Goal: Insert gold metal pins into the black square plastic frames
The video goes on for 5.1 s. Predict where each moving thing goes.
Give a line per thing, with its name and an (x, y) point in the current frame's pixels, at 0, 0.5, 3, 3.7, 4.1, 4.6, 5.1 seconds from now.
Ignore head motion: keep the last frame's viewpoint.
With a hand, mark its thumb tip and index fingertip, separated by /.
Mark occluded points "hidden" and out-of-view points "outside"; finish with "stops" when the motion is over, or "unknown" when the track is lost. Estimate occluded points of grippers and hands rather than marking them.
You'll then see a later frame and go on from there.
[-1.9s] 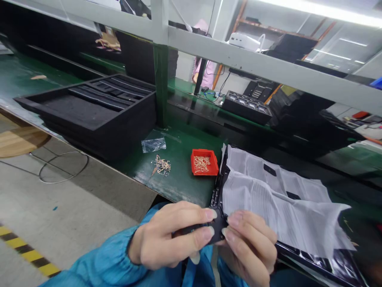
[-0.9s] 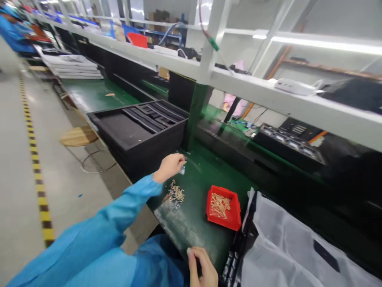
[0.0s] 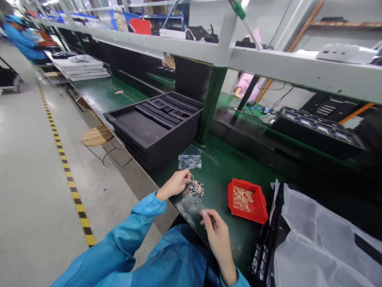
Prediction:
black plastic frame: (369, 249) (369, 249) (357, 183) (222, 212) (224, 218) (226, 221) (222, 223)
gold metal pin: (192, 176) (198, 190) hidden (234, 216) (233, 219) hidden hidden
left hand: (191, 179)/(190, 180) (193, 186)/(194, 189) (362, 192)/(349, 184) (224, 216)/(224, 213) (226, 224)/(231, 223) (229, 227)/(232, 230) (217, 217)/(219, 223)
right hand: (204, 213)/(200, 214) (199, 196)/(196, 198) (220, 226)/(221, 217) (231, 218)/(229, 218) (233, 223)/(231, 222) (234, 228)/(231, 228) (240, 239)/(256, 232)

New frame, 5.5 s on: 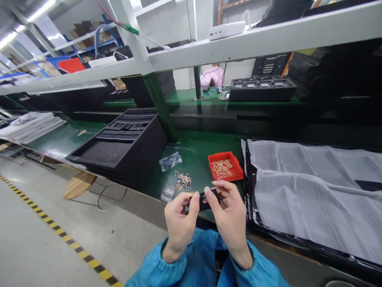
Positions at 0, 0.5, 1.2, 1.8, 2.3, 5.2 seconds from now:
black plastic frame: (204, 200) (204, 205) (213, 228) (213, 234) (208, 240) (273, 246)
left hand: (198, 195)/(201, 199) (197, 200)/(202, 204) (207, 245)/(207, 236) (204, 248)/(207, 242) (199, 260)/(202, 251) (269, 273)/(268, 259)
right hand: (207, 190)/(212, 184) (213, 198)/(208, 194) (227, 232)/(226, 231) (228, 238)/(222, 245) (223, 241)/(217, 241) unknown

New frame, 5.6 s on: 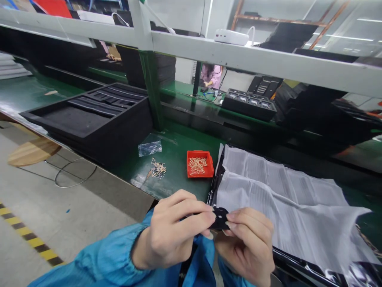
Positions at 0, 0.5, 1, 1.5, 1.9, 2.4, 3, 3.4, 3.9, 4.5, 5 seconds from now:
black plastic frame: (217, 218) (207, 232) (197, 131) hidden hidden hidden hidden hidden hidden hidden hidden
gold metal pin: hidden hidden hidden hidden hidden hidden (161, 161) (161, 161) (158, 166) (175, 181) (264, 221)
left hand: (203, 219)/(214, 221) (195, 245)/(202, 242) (204, 119)/(201, 115) (145, 166)/(146, 168) (159, 162)/(158, 158) (161, 156)/(159, 153) (158, 153)/(163, 156) (159, 157)/(165, 158) (152, 154)/(159, 158) (164, 181)/(189, 148) (255, 230)/(264, 207)
right hand: (231, 217)/(225, 227) (220, 238)/(216, 242) (181, 198)/(181, 196) (180, 193)/(179, 196) (180, 195)/(181, 197) (179, 193)/(181, 196) (161, 160)/(160, 165) (162, 161)/(160, 164) (162, 174)/(160, 175) (176, 176)/(170, 180) (334, 195)/(334, 196)

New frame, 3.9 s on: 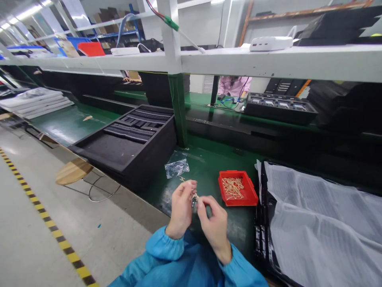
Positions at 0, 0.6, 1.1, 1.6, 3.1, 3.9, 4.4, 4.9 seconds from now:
black plastic frame: hidden hidden hidden hidden hidden (289, 245) (322, 260) (304, 249)
gold metal pin: (196, 196) (224, 221) outside outside outside outside (353, 278) (326, 251)
left hand: (188, 182)/(194, 185) (217, 227)/(231, 173) outside/(361, 265) outside (347, 280)/(359, 284) (278, 235)/(285, 231) (339, 267)/(320, 254) (326, 261)/(320, 250)
right hand: (202, 207)/(199, 208) (227, 217)/(215, 217) outside outside outside outside (358, 286)/(351, 279) (328, 254)/(311, 247)

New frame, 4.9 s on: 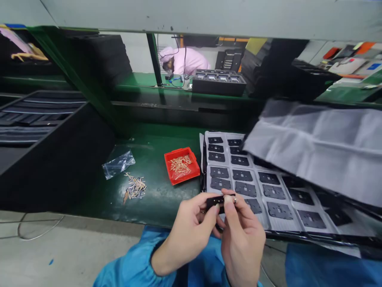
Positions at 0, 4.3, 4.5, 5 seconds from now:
black plastic frame: (216, 203) (131, 135) stops
gold metal pin: hidden (129, 176) (136, 176) (145, 185)
left hand: (226, 207)/(228, 198) (125, 175)/(124, 179) (133, 174)/(133, 179) (143, 179)/(144, 188)
right hand: (228, 200)/(223, 198) (154, 224)/(148, 229) (150, 193)/(150, 191) (147, 185)/(146, 189)

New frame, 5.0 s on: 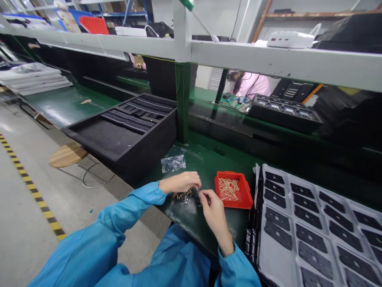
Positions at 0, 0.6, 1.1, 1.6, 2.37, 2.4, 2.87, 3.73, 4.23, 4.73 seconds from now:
black plastic frame: (278, 235) (278, 235) (278, 235) (284, 236) (257, 232) (256, 232) (257, 234) (266, 253) outside outside
gold metal pin: (199, 191) (205, 199) (221, 209) outside (267, 233) (267, 233) (260, 232) hidden hidden hidden
left hand: (199, 186)/(197, 194) (205, 193)/(206, 199) (215, 219)/(213, 164) (283, 239)/(285, 227) (267, 238)/(269, 236) (266, 238)/(268, 235) (260, 235)/(262, 240) (257, 237)/(261, 245) outside outside
right hand: (201, 193)/(197, 195) (205, 204)/(200, 207) (229, 207)/(211, 206) outside (272, 238)/(268, 240) (271, 238)/(266, 240) (264, 237)/(262, 242) (279, 259)/(282, 249) outside unknown

